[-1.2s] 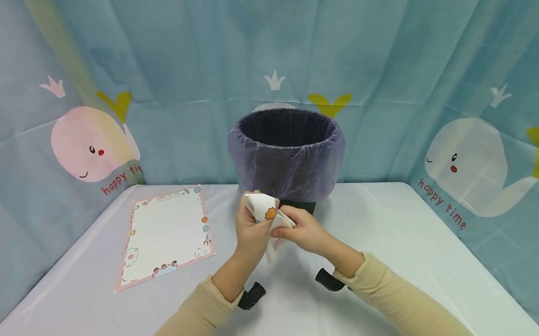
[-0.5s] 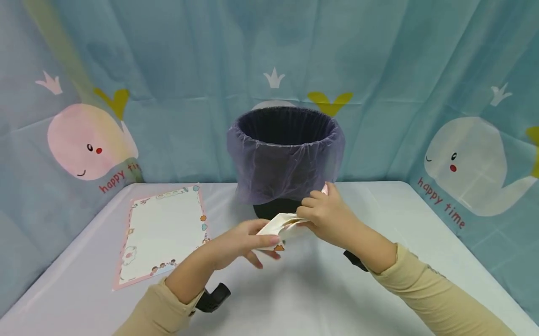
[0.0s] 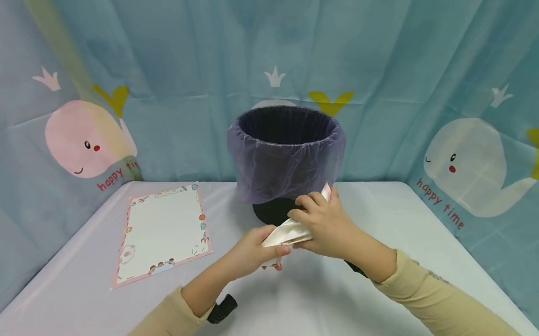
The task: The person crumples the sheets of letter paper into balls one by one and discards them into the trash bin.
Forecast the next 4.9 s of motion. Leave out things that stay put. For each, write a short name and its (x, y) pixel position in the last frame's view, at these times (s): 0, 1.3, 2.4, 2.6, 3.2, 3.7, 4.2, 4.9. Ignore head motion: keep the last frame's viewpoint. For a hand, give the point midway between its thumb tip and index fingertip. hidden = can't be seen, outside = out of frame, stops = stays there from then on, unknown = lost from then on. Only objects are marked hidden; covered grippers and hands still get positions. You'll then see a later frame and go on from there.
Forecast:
white letter paper with pink cartoon border: (291, 231) (272, 229) (269, 241) (276, 233) (278, 245) (282, 240) (286, 236) (277, 226)
left hand: (283, 248) (269, 216) (256, 217) (259, 215) (271, 227) (284, 245) (282, 246) (278, 228)
right hand: (288, 228) (266, 227) (260, 240) (269, 228) (284, 241) (292, 234) (283, 241) (280, 229)

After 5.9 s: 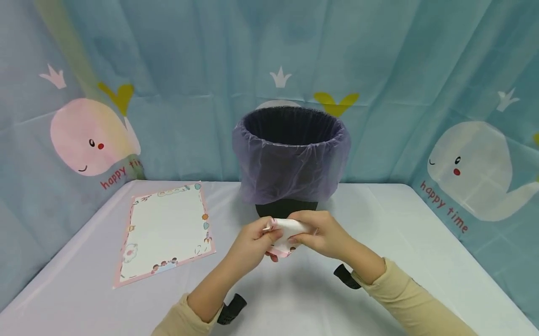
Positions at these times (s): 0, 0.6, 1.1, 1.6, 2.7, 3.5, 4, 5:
white letter paper with pink cartoon border: (285, 233) (293, 226) (294, 242) hidden (303, 229) (314, 225) (293, 225) (294, 222)
left hand: (278, 238) (281, 215) (282, 231) (283, 220) (295, 233) (298, 229) (294, 228) (284, 222)

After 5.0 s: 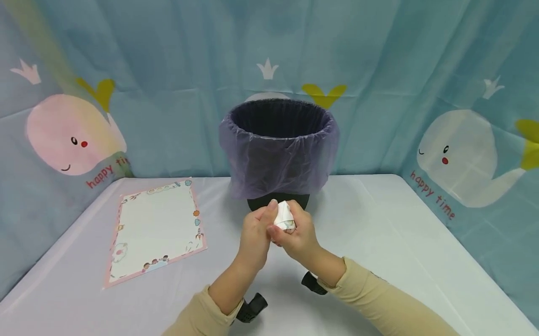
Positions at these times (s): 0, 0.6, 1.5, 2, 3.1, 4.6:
white letter paper with pink cartoon border: (284, 217) (279, 214) (278, 223) (276, 220) (271, 223) (278, 211)
left hand: (273, 216) (266, 201) (266, 217) (260, 206) (265, 215) (273, 210)
right hand: (267, 223) (270, 218) (269, 235) (267, 217) (267, 225) (272, 221)

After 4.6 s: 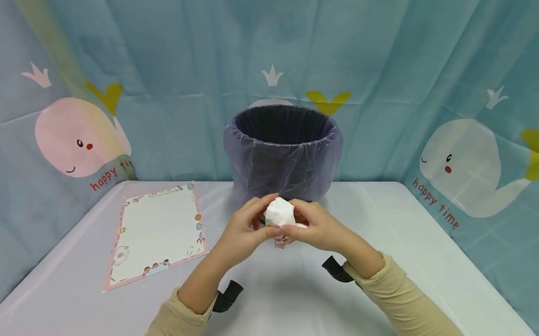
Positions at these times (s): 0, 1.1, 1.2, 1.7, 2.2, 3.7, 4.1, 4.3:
white letter paper with pink cartoon border: (280, 217) (289, 212) (288, 210) (284, 214) (282, 214) (290, 217) (315, 175) (315, 140)
left hand: (276, 215) (278, 215) (278, 215) (279, 222) (272, 219) (277, 216) (237, 135) (232, 117)
right hand: (275, 226) (282, 213) (281, 210) (282, 213) (277, 216) (283, 208) (311, 164) (314, 132)

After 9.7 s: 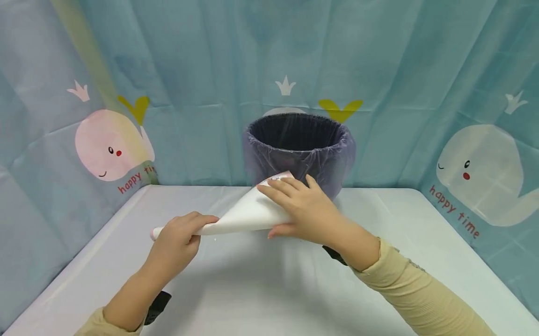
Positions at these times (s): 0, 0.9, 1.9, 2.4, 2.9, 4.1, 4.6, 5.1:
white letter paper with pink cartoon border: (244, 214) (276, 201) (288, 220) (287, 223) (283, 218) (287, 223) (286, 220) (284, 219)
left hand: (199, 226) (255, 182) (264, 205) (280, 210) (264, 201) (278, 209) (283, 211) (279, 213)
right hand: (257, 214) (291, 205) (298, 208) (291, 203) (275, 212) stops

